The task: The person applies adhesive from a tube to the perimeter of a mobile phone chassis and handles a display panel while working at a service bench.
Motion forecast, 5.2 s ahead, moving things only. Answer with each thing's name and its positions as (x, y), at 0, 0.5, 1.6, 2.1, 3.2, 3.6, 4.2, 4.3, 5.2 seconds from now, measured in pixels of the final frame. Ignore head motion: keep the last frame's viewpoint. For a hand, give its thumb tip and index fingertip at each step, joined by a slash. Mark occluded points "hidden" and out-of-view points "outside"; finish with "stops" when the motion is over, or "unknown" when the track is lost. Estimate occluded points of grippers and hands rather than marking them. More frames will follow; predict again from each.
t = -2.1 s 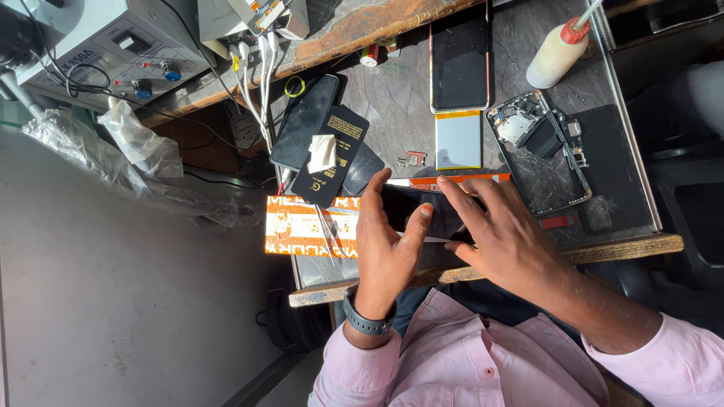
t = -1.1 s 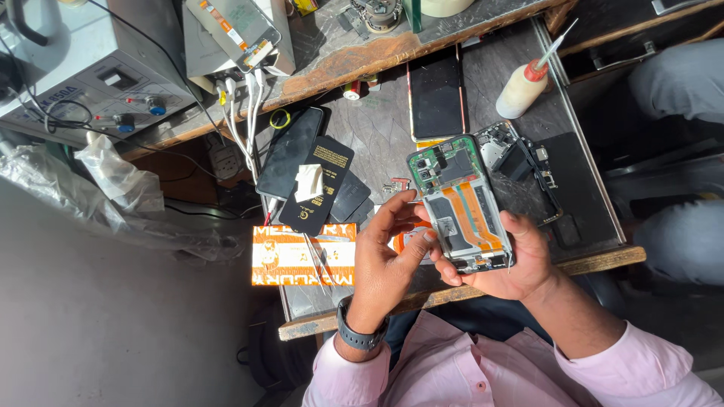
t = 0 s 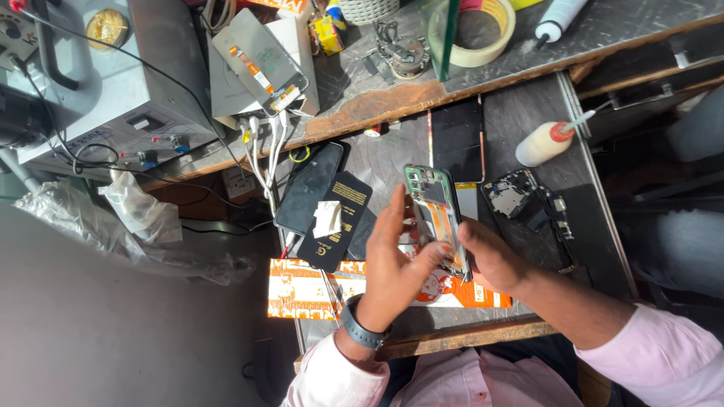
phone chassis frame: (438, 220) (430, 228) (373, 236) (319, 237) (331, 232) (373, 236) (412, 218) (419, 212) (459, 270)
black display panel: hidden (435, 230) (440, 225) (445, 268) (452, 280) (448, 291) stops
left hand: (444, 242)/(401, 184) (446, 250)/(414, 188) (386, 247)/(363, 188) (294, 260)/(294, 191) (304, 256)/(303, 189) (344, 240)/(371, 185) (374, 220)/(413, 191) (388, 216)/(410, 190) (440, 286)/(440, 239)
right hand: (468, 225)/(425, 220) (440, 271)/(422, 220) (467, 272)/(434, 226) (450, 303)/(438, 243) (448, 290)/(446, 240) (457, 247)/(449, 228) (433, 231)/(416, 226) (441, 228)/(428, 223) (513, 259)/(464, 258)

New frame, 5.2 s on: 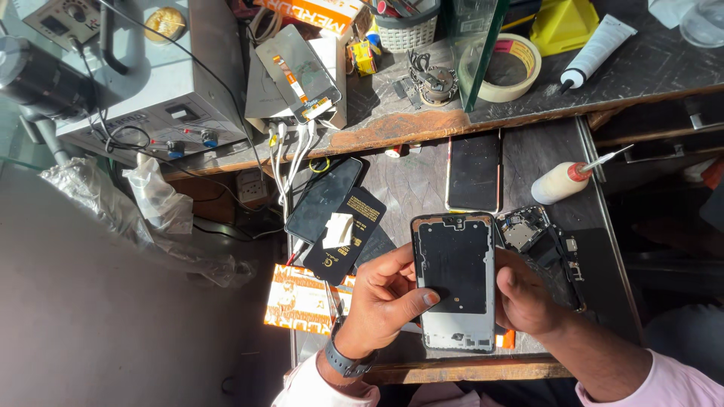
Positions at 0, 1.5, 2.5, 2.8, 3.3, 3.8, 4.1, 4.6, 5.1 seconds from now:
phone chassis frame: (455, 280) (457, 261) (464, 256) (505, 249) (599, 310) (582, 320) (577, 318) (588, 325) (587, 323)
black adhesive tube: (596, 51) (596, 51) (596, 51) hidden hidden hidden hidden (594, 44) (577, 84)
small black tube cap: (565, 87) (565, 87) (565, 87) hidden hidden hidden hidden hidden (538, 113)
left hand: (436, 295)/(439, 249) (372, 246)/(381, 249) (403, 247)/(403, 236) (331, 262)/(345, 268) (250, 285)/(281, 275) (182, 322)/(203, 305) (476, 207)/(464, 200) (565, 62)/(563, 60) (537, 114)/(527, 106)
right hand: (509, 275)/(460, 269) (501, 221)/(431, 213) (507, 222)/(437, 224) (570, 235)/(480, 209) (658, 282)/(634, 265) (651, 324)/(585, 286) (649, 309)/(577, 274) (661, 312)/(577, 275) (664, 318)/(563, 275)

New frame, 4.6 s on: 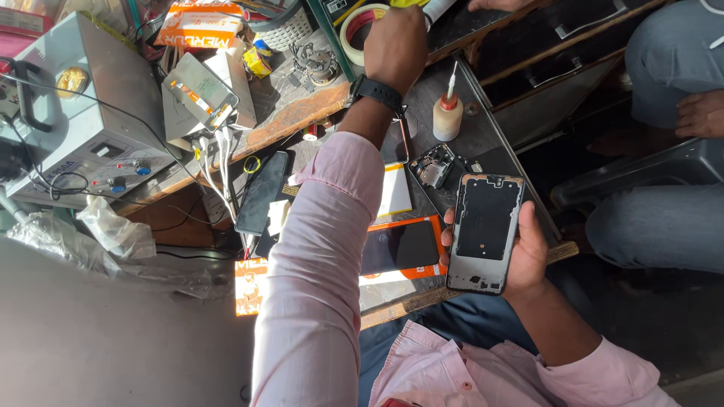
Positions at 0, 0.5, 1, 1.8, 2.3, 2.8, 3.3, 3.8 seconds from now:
phone chassis frame: (485, 233) (482, 231) (482, 236) (460, 248) (464, 252) (452, 258) (469, 246) (425, 306)
black adhesive tube: (439, 8) (408, 36) (427, 62) (386, 223) (406, 232) (398, 237) (413, 218) (364, 297)
small black tube cap: hidden (378, 63) (388, 97) (344, 245) (361, 249) (354, 252) (336, 219) (328, 218)
left hand: (415, 26)/(414, 26) (381, 65)/(367, 60) (394, 105)/(376, 102) (341, 253)/(331, 251) (365, 268)/(354, 244) (351, 258)/(342, 254) (326, 224)/(310, 200) (358, 302)/(367, 273)
right hand: (536, 200)/(464, 192) (533, 202)/(455, 197) (533, 212)/(460, 193) (510, 234)/(427, 197) (515, 234)/(446, 220) (498, 244)/(434, 230) (518, 223)/(455, 212) (451, 248)/(392, 265)

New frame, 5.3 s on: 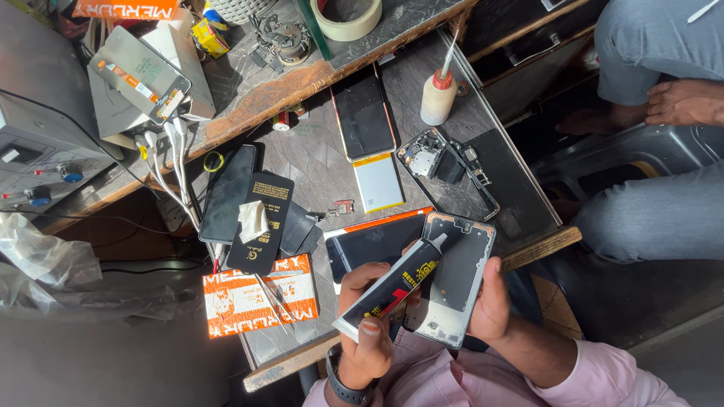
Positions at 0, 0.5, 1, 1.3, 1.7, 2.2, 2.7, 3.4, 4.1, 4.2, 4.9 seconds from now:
black adhesive tube: (391, 287) (407, 289) (412, 292) (412, 292) (412, 293) (416, 295) (424, 296) (410, 292) (407, 292) stops
left hand: (370, 322)/(382, 271) (397, 329)/(394, 277) (401, 329)/(397, 279) (402, 330)/(401, 279) (401, 329)/(398, 279) (407, 331)/(403, 281) (417, 334)/(412, 283) (405, 325)/(397, 279) (403, 322)/(394, 279) stops
right hand: (501, 259)/(424, 241) (502, 261)/(423, 241) (501, 267)/(420, 249) (503, 269)/(420, 250) (504, 271)/(420, 255) (504, 273)/(420, 254) (505, 272)/(422, 251) (504, 273)/(425, 247) (504, 276)/(429, 250) (504, 272)/(430, 252) (501, 276)/(438, 258)

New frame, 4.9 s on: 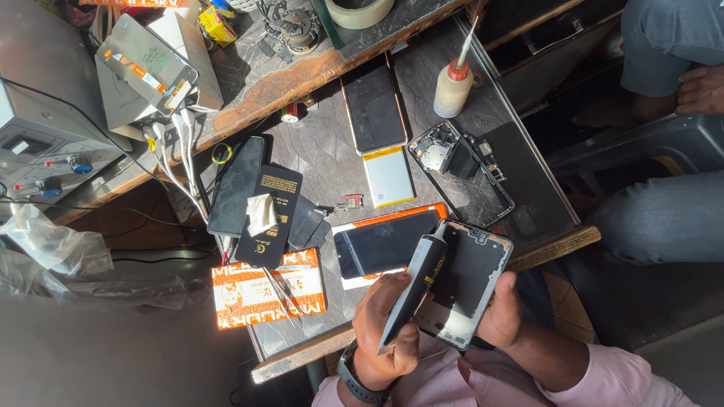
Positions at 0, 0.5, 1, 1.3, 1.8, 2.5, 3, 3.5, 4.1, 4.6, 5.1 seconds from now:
phone chassis frame: (464, 284) (463, 284) (464, 284) (465, 282) (468, 281) (472, 278) (472, 277) (474, 276) (477, 270) (480, 263) (488, 256)
black adhesive tube: (413, 288) (413, 290) (413, 292) (413, 294) (415, 301) (416, 309) (414, 316) (413, 322) stops
left hand: (412, 324)/(400, 279) (410, 322)/(400, 279) (412, 324)/(400, 281) (414, 322)/(402, 282) (415, 331)/(404, 290) (418, 338)/(406, 297) (418, 346)/(407, 304) (416, 350)/(406, 309) (414, 353)/(406, 315) stops
right hand: (513, 274)/(447, 253) (514, 274)/(448, 252) (515, 273)/(446, 250) (516, 272)/(445, 247) (521, 273)/(449, 243) (523, 273)/(442, 236) (525, 273)/(446, 230) (526, 271)/(450, 229) (530, 264)/(455, 222) (531, 256)/(459, 214) (543, 249)/(467, 206)

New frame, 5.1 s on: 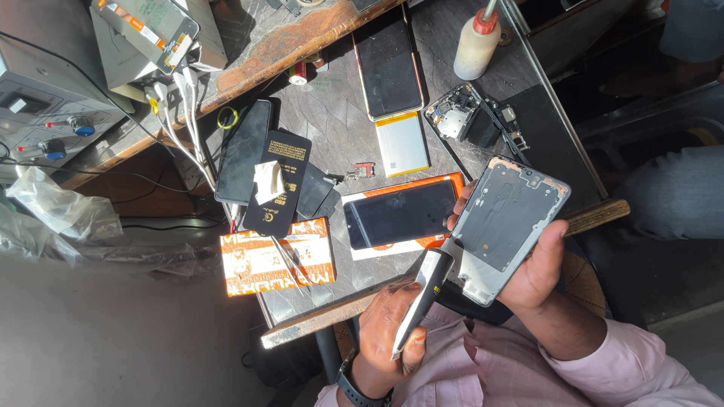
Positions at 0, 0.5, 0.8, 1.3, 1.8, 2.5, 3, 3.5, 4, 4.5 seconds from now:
phone chassis frame: (508, 231) (525, 223) (533, 218) (544, 213) (553, 210) (563, 209) (568, 209) stops
right hand: (571, 224)/(488, 177) (596, 221)/(511, 168) (605, 218)/(519, 168) (625, 215)/(536, 164) (635, 215)/(539, 161) (652, 225)/(554, 161) (656, 226)/(558, 164) stops

